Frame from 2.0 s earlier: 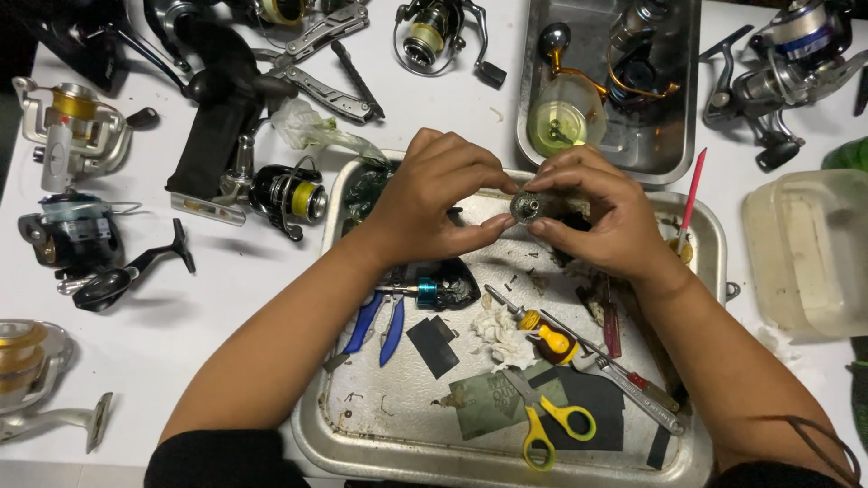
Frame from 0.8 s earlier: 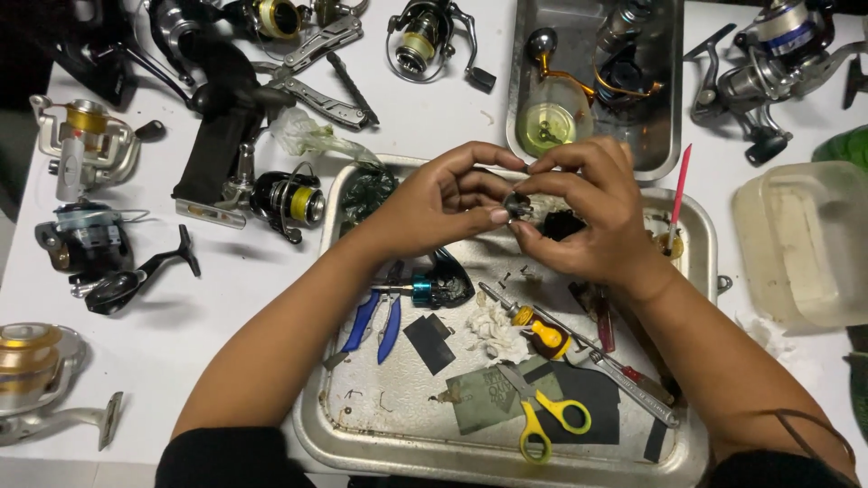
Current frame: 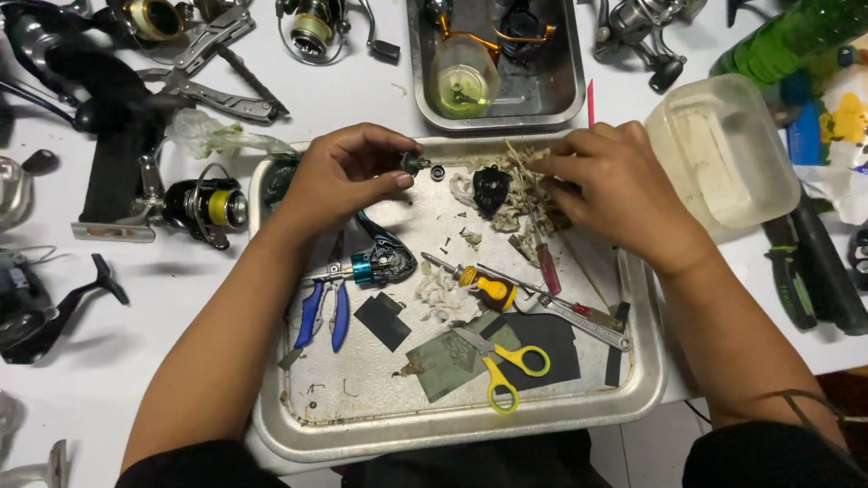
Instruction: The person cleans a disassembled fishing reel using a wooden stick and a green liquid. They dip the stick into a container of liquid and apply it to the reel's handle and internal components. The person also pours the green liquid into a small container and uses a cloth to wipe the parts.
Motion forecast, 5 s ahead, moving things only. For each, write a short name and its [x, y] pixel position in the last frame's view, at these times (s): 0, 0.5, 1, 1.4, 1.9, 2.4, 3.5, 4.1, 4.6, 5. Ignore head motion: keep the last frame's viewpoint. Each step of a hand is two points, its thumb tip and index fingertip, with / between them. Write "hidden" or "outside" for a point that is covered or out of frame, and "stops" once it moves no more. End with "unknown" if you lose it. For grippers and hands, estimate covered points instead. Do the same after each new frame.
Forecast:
small metal drive gear with shaft: [414, 163] [413, 163] [413, 169] [412, 170] [395, 152] [380, 136] [422, 145] [505, 179] [514, 192] [519, 193]
black reel side cover: [490, 190] [490, 190] [490, 190] [490, 190] [489, 187] [422, 214] [425, 227] hidden hidden hidden
left hand: [417, 189]/[416, 149] [413, 193]/[412, 146] [416, 192]/[416, 140] [416, 192]/[417, 143] [401, 174]/[394, 120] [389, 156]/[375, 103] [429, 169]/[421, 96] [505, 201]/[516, 113] [510, 214]/[531, 128] [519, 215]/[541, 131]
right hand: [545, 189]/[539, 174] [524, 210]/[525, 201] [521, 206]/[517, 193] [518, 197]/[518, 172] [492, 217]/[491, 156] [435, 246]/[426, 187] [511, 195]/[512, 183] [549, 169]/[541, 152] [526, 191]/[524, 176] [527, 182]/[527, 169]

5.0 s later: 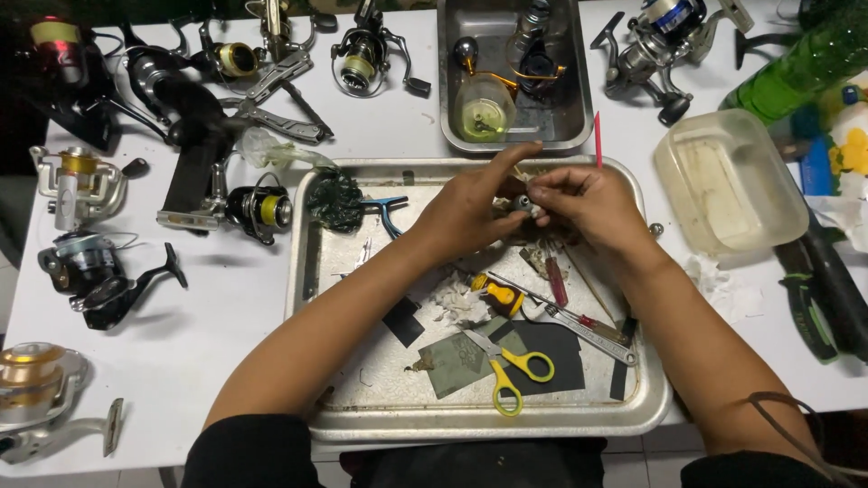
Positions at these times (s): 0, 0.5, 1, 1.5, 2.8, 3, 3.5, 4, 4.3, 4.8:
small metal drive gear with shaft: [523, 203] [523, 193] [522, 199] [519, 195] [530, 183] stops
left hand: [522, 221]/[539, 146] [528, 212]/[527, 131] [528, 216]/[525, 137] [527, 210]/[516, 132] [527, 205]/[518, 170] [527, 193]/[520, 165] [527, 186]/[519, 164] [533, 188]/[532, 165] [533, 194]/[532, 165] [530, 191]/[523, 161]
right hand: [532, 195]/[533, 184] [536, 204]/[530, 193] [536, 211]/[530, 207] [535, 206]/[529, 202] [534, 196]/[539, 184] stops

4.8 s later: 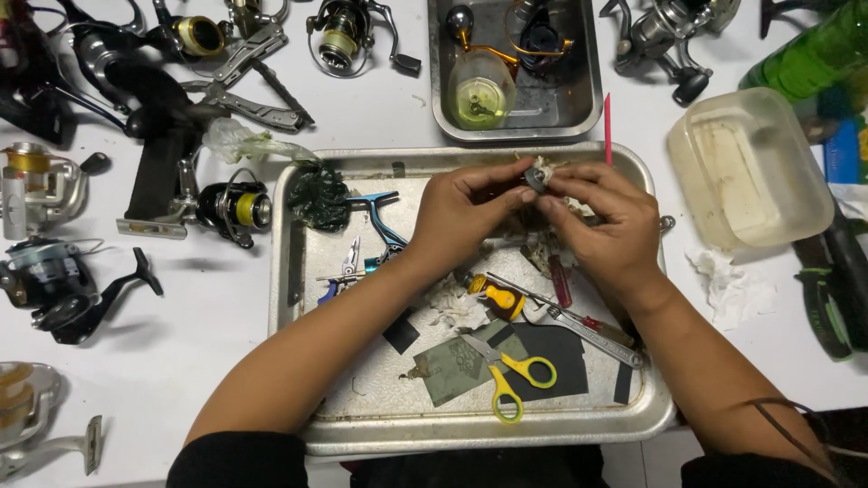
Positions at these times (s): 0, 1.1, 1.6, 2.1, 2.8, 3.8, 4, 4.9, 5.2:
small metal drive gear with shaft: [536, 179] [534, 191] [538, 192] [530, 195] [527, 189] [524, 195] [526, 196] [535, 190] [528, 200]
left hand: [533, 193]/[526, 159] [528, 198]/[538, 176] [517, 202]/[536, 179] [523, 201]/[544, 129] [516, 197]/[482, 91] [519, 201]/[458, 89] [522, 202]/[455, 90] [525, 201]/[478, 96] [524, 207]/[481, 90]
right hand: [538, 195]/[548, 181] [535, 206]/[538, 191] [530, 203]/[541, 176] [534, 201]/[536, 183] [542, 197]/[542, 174] [535, 207]/[535, 180] [534, 206]/[540, 195] [548, 191]/[542, 178] [533, 211]/[532, 189]

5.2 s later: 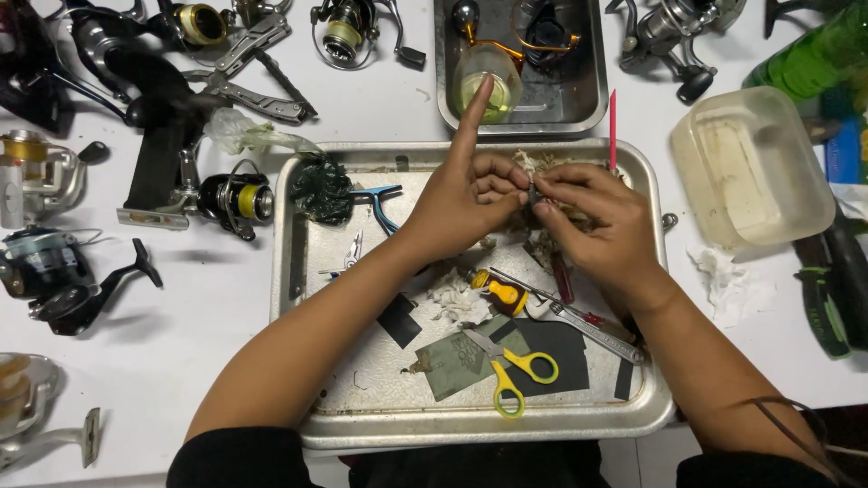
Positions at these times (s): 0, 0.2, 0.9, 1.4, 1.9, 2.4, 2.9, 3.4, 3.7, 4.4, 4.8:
small metal drive gear with shaft: [532, 195] [528, 202] [535, 195] [530, 192] [537, 191] [550, 184] [577, 88] [527, 75] [552, 84] [541, 102] [513, 113]
left hand: [528, 202]/[486, 83] [526, 206]/[480, 86] [524, 198]/[497, 95] [521, 201]/[494, 91] [522, 203]/[501, 93] [515, 191]/[477, 66] [399, 177]/[385, 90] [376, 182]/[380, 142] [369, 177]/[378, 149] stops
right hand: [537, 206]/[536, 183] [533, 212]/[534, 191] [542, 207]/[545, 199] [540, 198]/[542, 186] [546, 196]/[548, 188] [558, 190]/[559, 179] [584, 93]/[583, 91] [537, 71]/[535, 65] [561, 87]/[564, 78] [559, 102]/[558, 92] [513, 113]/[513, 103]

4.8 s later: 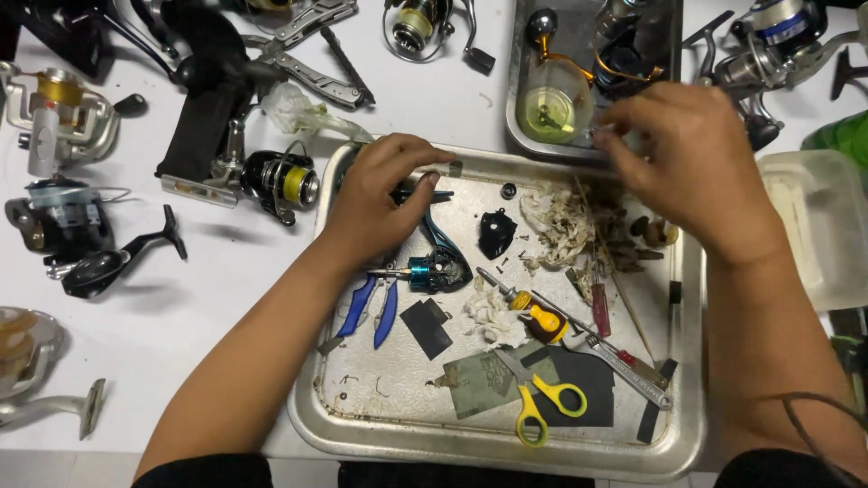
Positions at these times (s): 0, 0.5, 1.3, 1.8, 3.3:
right hand: [597, 139]/[599, 129] [552, 223]/[555, 211] [525, 236]/[503, 210] [576, 248]/[583, 242] [516, 250]/[514, 198]

